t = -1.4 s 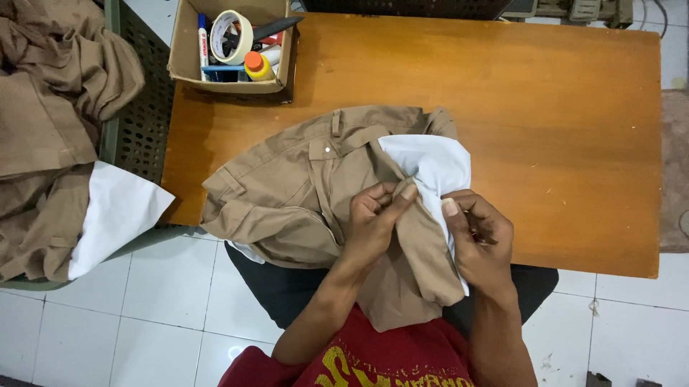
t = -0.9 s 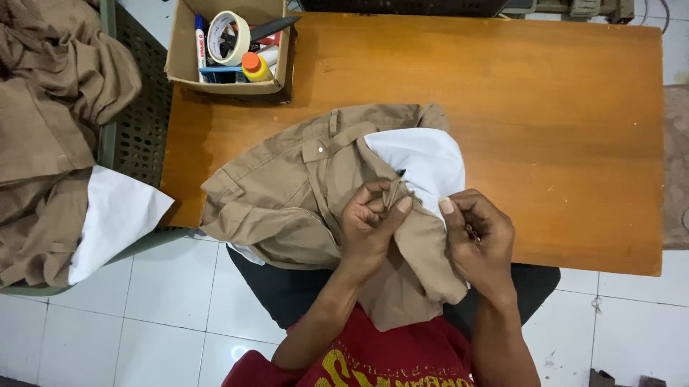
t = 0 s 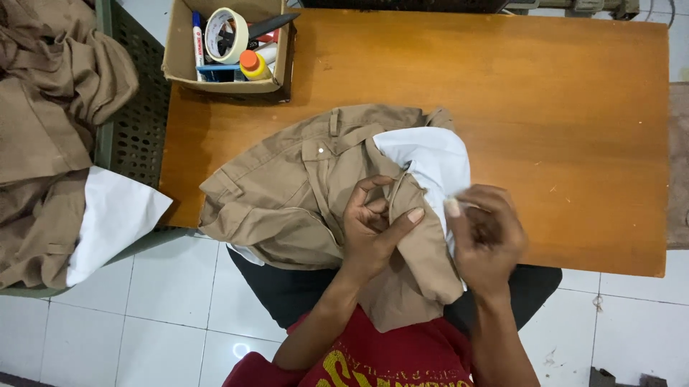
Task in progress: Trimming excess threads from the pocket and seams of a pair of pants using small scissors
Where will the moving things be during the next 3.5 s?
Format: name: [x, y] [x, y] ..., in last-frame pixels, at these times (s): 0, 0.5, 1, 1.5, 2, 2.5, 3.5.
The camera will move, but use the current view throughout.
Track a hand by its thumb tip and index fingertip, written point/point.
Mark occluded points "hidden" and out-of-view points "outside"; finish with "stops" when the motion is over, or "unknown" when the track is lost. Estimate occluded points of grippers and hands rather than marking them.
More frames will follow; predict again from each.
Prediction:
small red-handled scissors: [468, 243] [464, 250] [457, 255] [476, 232] [473, 239] [470, 245] [464, 239]
left hand: [416, 217]/[388, 184] [417, 219]/[390, 193] [420, 217]/[394, 190] [424, 220]/[394, 193] [428, 220]/[393, 193] [430, 222]/[400, 197] [427, 226]/[397, 204]
right hand: [454, 201]/[456, 199] [437, 214]/[440, 200] [444, 213]/[435, 207] [448, 206]/[444, 209] [475, 220]/[475, 190] [456, 235]/[467, 211] [453, 234]/[458, 215]

